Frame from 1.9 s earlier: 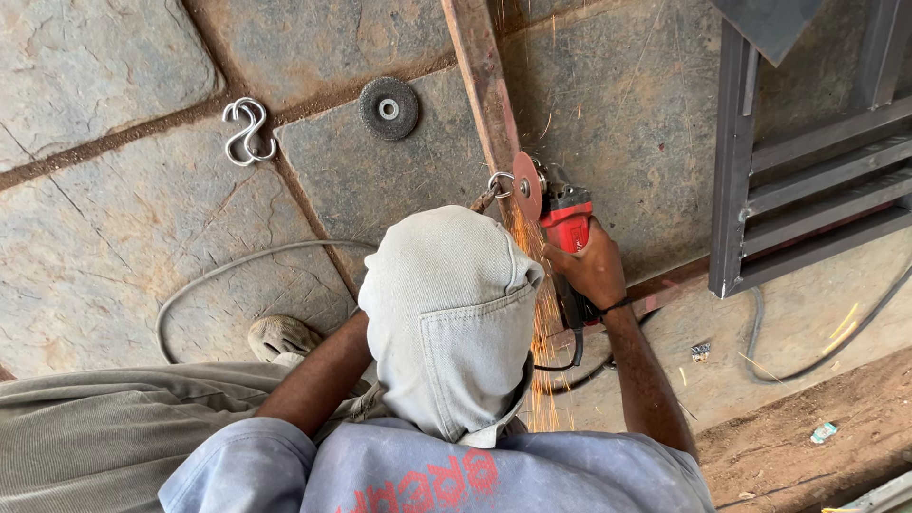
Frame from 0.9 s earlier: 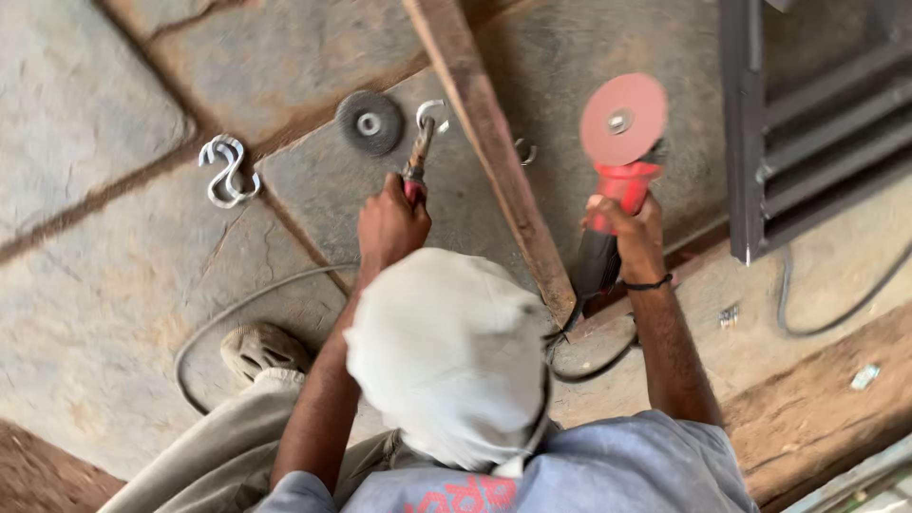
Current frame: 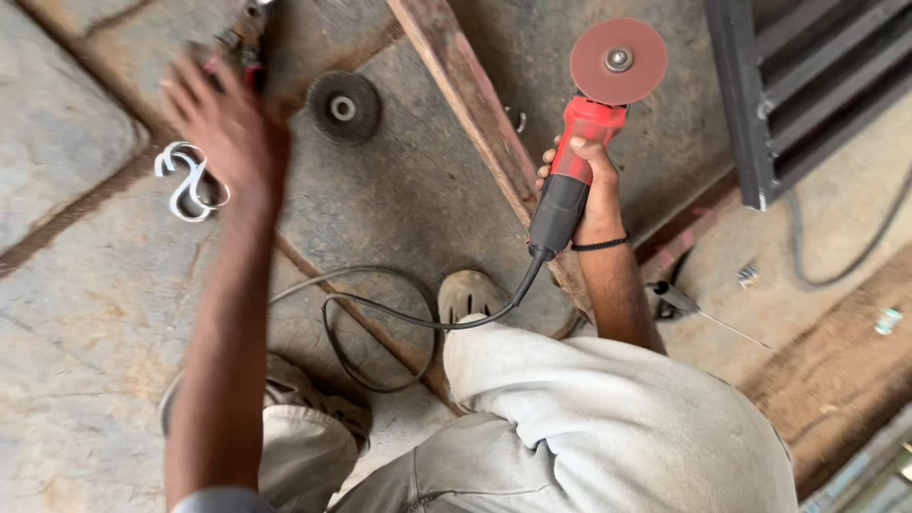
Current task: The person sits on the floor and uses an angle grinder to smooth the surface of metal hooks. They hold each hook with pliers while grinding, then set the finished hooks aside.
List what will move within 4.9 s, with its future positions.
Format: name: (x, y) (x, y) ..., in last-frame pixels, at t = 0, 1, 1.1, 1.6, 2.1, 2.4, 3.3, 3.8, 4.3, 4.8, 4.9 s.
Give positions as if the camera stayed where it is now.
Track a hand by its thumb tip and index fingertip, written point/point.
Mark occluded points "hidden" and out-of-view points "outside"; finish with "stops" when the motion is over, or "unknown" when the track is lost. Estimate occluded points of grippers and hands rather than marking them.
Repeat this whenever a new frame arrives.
red and black angle grinder: (583, 145) (580, 155) (582, 161) (616, 160) (620, 148) stops
red-handled pliers: (239, 43) (238, 56) (238, 56) (238, 56) (241, 50) (244, 42) (210, 80) (100, 105) (106, 149) (354, 129) (367, 128)
silver metal hook: hidden hidden hidden hidden outside outside (188, 15) stops
silver metal S-hook: (197, 178) (197, 178) (197, 178) (197, 178) (197, 178) (197, 178) (197, 178) (197, 178) (221, 153) (443, 60) (446, 65)
left hand: (273, 85)/(197, 16) (529, 263)/(528, 203) (548, 261)/(523, 209) (512, 250)/(493, 199) (256, 96)/(190, 72) (285, 110)/(164, 41) (206, 97)/(232, 106) (51, 85)/(108, 119) (104, 180)/(123, 169) (353, 177)/(351, 171) (361, 175)/(355, 171)
right hand: (580, 141)/(563, 139) (597, 156)/(559, 143) (594, 167)/(559, 146) (585, 173)/(615, 145) (589, 154)/(622, 129) (589, 156)/(629, 128) (486, 226)/(487, 204) (292, 220)/(255, 195) (206, 108)/(196, 98) (482, 43)/(480, 41) (485, 48)/(483, 45)

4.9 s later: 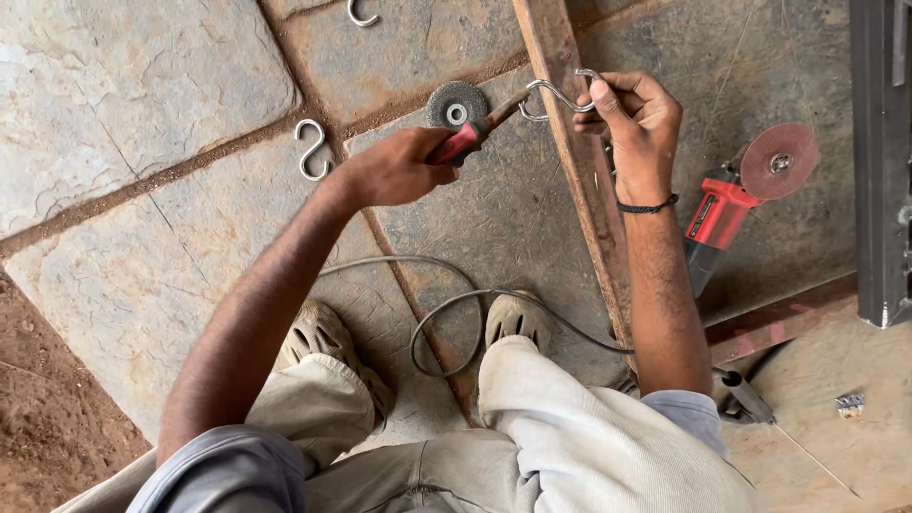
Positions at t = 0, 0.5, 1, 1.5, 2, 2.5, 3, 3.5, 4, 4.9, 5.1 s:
red and black angle grinder: (717, 218) (717, 218) (717, 218) (717, 218) (717, 218) (717, 218) (717, 218) (717, 218) (725, 210) (689, 200) (687, 202)
red-handled pliers: (472, 134) (486, 151) (494, 163) (502, 170) (505, 171) (504, 186) (511, 197) (514, 194) (532, 201) (603, 228) (600, 230)
silver metal S-hook: (559, 94) (566, 105) (564, 119) (573, 114) (575, 119) (575, 127) (582, 144) (589, 149) (617, 150) (705, 167) (708, 186)
left hand: (454, 174)/(450, 170) (463, 186)/(459, 180) (477, 195)/(460, 191) (479, 201)/(478, 197) (486, 202)/(478, 199) (494, 224)/(481, 212) (489, 223)/(486, 209) (488, 221)/(489, 209) (528, 234)/(519, 215) (603, 277)/(592, 234) (600, 283)/(588, 240)
right hand: (600, 85)/(598, 84) (599, 87)/(597, 79) (591, 94)/(590, 89) (608, 93)/(603, 89) (609, 96)/(604, 94) (607, 101)/(600, 98) (613, 126)/(608, 121) (698, 170)/(702, 152) (697, 220)/(719, 204) (725, 177)/(692, 168) (722, 171)/(676, 168)

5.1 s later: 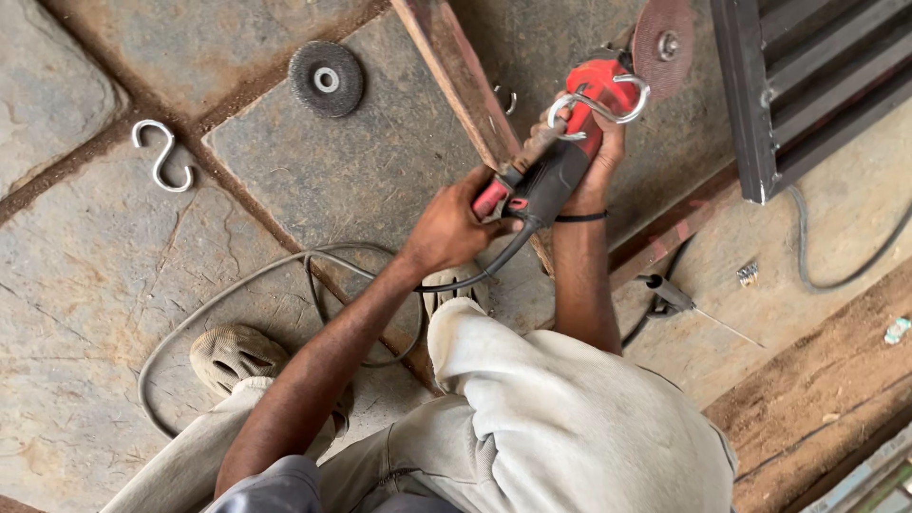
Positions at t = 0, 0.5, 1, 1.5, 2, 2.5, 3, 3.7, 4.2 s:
red and black angle grinder: (583, 128) (589, 126) (592, 127) (588, 129) (584, 129) (602, 139) (586, 137) (581, 138) (606, 138)
red-handled pliers: (509, 175) (497, 170) (480, 162) (485, 172) (493, 170) (510, 177) (503, 174) (505, 175) (470, 162)
silver metal S-hook: (598, 108) (570, 99) (544, 89) (550, 99) (548, 101) (568, 115) (562, 107) (575, 108) (528, 82)
left hand: (521, 228)/(500, 188) (516, 216)/(484, 193) (494, 195)/(467, 186) (505, 215)/(473, 206) (524, 229)/(484, 203) (542, 237)/(501, 199) (534, 233)/(500, 207) (524, 234)/(485, 189) (487, 205)/(463, 193)
right hand: (607, 91)/(565, 95) (622, 93)/(574, 94) (616, 101)/(576, 97) (611, 100)/(581, 97) (606, 103)/(571, 100) (626, 111)/(596, 100) (610, 105)/(570, 107) (609, 103)/(569, 110) (624, 119)/(597, 123)

